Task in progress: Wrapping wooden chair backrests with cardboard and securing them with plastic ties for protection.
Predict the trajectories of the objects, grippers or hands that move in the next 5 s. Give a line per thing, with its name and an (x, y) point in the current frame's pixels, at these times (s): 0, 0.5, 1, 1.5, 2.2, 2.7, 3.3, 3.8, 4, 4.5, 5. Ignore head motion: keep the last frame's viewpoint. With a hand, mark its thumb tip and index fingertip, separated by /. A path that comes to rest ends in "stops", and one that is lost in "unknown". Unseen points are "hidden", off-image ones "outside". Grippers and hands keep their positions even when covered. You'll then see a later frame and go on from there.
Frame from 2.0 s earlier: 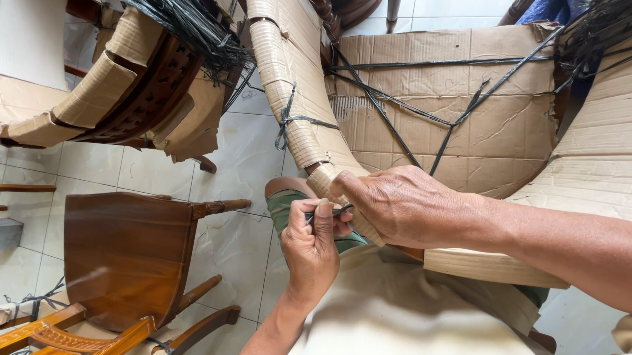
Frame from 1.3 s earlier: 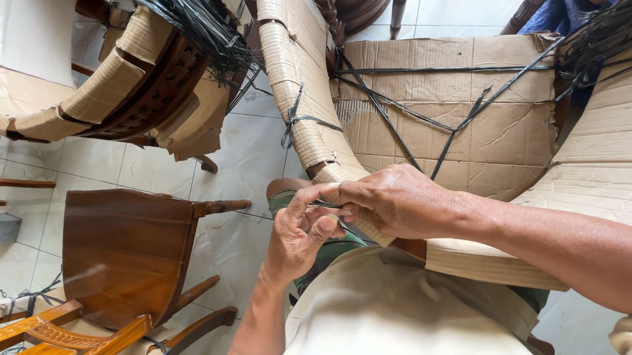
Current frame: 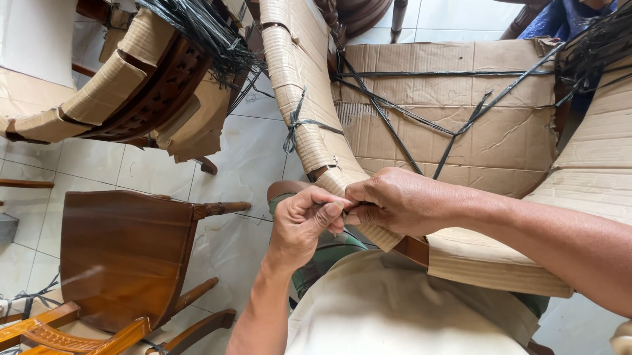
black plastic tie: (346, 213) (335, 215) (337, 217) (335, 214) (327, 209) (341, 231) (343, 227) (344, 223) (348, 218) (343, 225) (358, 210)
left hand: (338, 205)/(341, 203) (325, 202)/(325, 226) (331, 223)/(330, 224) (320, 199)/(328, 229) (315, 188)/(320, 213) (362, 236)/(338, 227) (341, 228)/(336, 225) (340, 236)/(336, 237) (337, 238)/(331, 242) (339, 236)/(337, 244) (341, 235)/(336, 242)
right hand: (352, 217)/(360, 220) (347, 215)/(354, 217) (353, 217)/(355, 211) (356, 214)/(354, 211) (349, 221)/(343, 217) (346, 222)/(352, 226) (348, 221)/(351, 220) (360, 210)/(359, 207) (362, 202)/(367, 202) (355, 220)/(371, 220) (372, 170)/(392, 175)

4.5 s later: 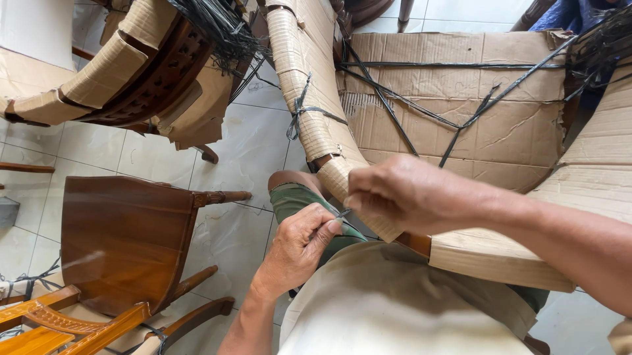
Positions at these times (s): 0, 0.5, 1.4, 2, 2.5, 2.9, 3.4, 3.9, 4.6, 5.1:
black plastic tie: (345, 213) (359, 198) (359, 191) (344, 199) (338, 191) (342, 187) (336, 188) (338, 187) (349, 191) (351, 193)
left hand: (340, 225)/(338, 232) (342, 224)/(337, 231) (368, 206)/(362, 192) (361, 201)/(364, 200) (349, 204)/(325, 179) (355, 210)/(322, 180) (353, 210)/(320, 183) (347, 208)/(323, 183) (347, 208)/(345, 197) (360, 210)/(351, 200)
right hand: (356, 208)/(373, 208) (374, 158)/(395, 163) (368, 200)/(372, 203) (365, 189)/(356, 193) (361, 202)/(359, 194) (359, 200)/(360, 193) (358, 198)/(352, 192) (365, 205)/(352, 190) (358, 197)/(362, 204) (356, 195)/(359, 208)

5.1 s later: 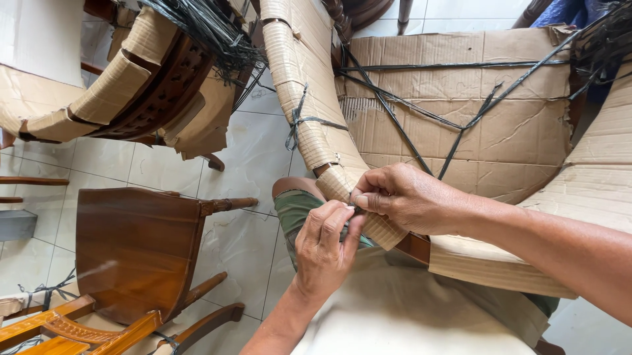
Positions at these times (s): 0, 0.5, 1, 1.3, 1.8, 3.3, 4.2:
black plastic tie: (352, 200) (349, 201) (360, 205) (357, 207) (359, 207) (364, 199) (385, 196)
left hand: (361, 217)/(351, 208) (355, 215)/(350, 212) (354, 222)/(348, 221) (357, 222)/(349, 220) (356, 208)/(356, 203) (350, 215)/(347, 201) (306, 210)/(293, 198)
right hand: (357, 203)/(360, 215) (355, 205)/(362, 214) (367, 190)/(374, 197) (369, 198)/(376, 200) (368, 199)/(372, 207) (383, 174)/(381, 173) outside

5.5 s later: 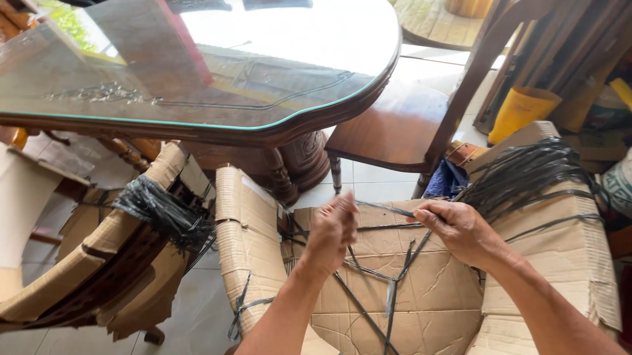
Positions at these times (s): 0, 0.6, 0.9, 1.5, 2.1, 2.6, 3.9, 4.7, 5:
black plastic tie: (387, 207) (391, 183) (409, 179) (415, 180) (416, 186) (415, 181) (397, 214) stops
left hand: (349, 192)/(352, 213) (280, 183)/(291, 199) (263, 186)/(279, 198) (252, 192)/(262, 197) (254, 199)/(252, 197) (253, 203)/(244, 201) (388, 220)/(387, 239) (375, 207)/(379, 224) (381, 213)/(378, 224)
right hand: (419, 215)/(412, 222) (495, 169)/(489, 186) (566, 160)/(547, 174) (598, 174)/(596, 179) (611, 177)/(600, 171) (618, 177)/(597, 162) (409, 220)/(404, 221) (420, 211)/(417, 218) (424, 208)/(421, 216)

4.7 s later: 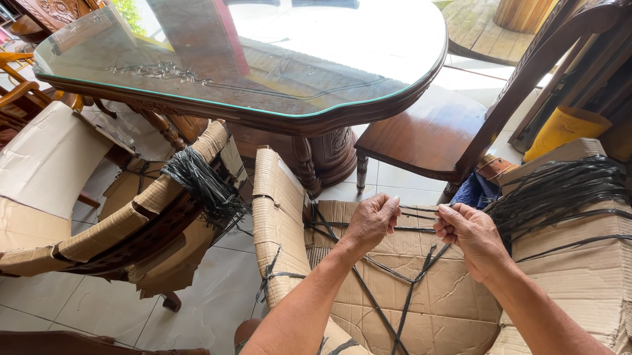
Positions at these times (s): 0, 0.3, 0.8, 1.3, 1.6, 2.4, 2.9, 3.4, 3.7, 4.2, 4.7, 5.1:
black plastic tie: (419, 210) (422, 211) (421, 211) (424, 217) (427, 227) (428, 265) (367, 250) (312, 214) (302, 200) (278, 177) (259, 171) (260, 165)
left hand: (398, 198)/(400, 215) (403, 204)/(399, 215) (403, 198)/(393, 230) (407, 210)/(403, 214) (410, 209)/(407, 219) (237, 181)/(246, 182) (302, 259)/(309, 266) (261, 197)/(273, 202) (237, 164)/(249, 170) (254, 155)/(261, 165) (255, 157)/(268, 169) (254, 158)/(265, 167)
right hand: (442, 207)/(439, 214) (446, 205)/(443, 213) (445, 205)/(441, 214) (449, 205)/(447, 217) (458, 201)/(453, 212) (422, 215)/(417, 222) (327, 255)/(328, 257) (319, 212)/(323, 221) (323, 200)/(325, 208) (280, 159)/(281, 172) (246, 139)/(247, 137) (262, 138)/(267, 143)

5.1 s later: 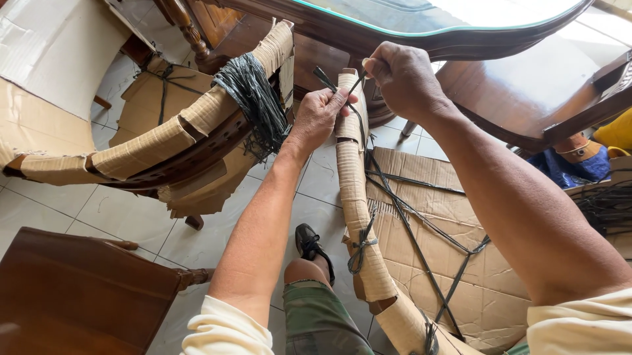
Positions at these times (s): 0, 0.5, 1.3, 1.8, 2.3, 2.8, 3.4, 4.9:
black plastic tie: (354, 101) (354, 102) (348, 105) (338, 112) (354, 112) (355, 110) (350, 100) (347, 103)
left hand: (348, 91)/(356, 104) (348, 96)/(354, 104) (343, 90)/(339, 108) (321, 84)/(320, 80) (341, 109)/(336, 117) (347, 89)/(348, 100) (357, 105)/(359, 105) (348, 114)/(345, 111)
right hand: (368, 64)/(372, 72) (404, 46)/(400, 59) (346, 113)/(350, 92) (342, 118)/(342, 122) (354, 106)/(355, 107) (377, 104)/(379, 118) (356, 91)/(350, 88) (354, 105)/(354, 115)

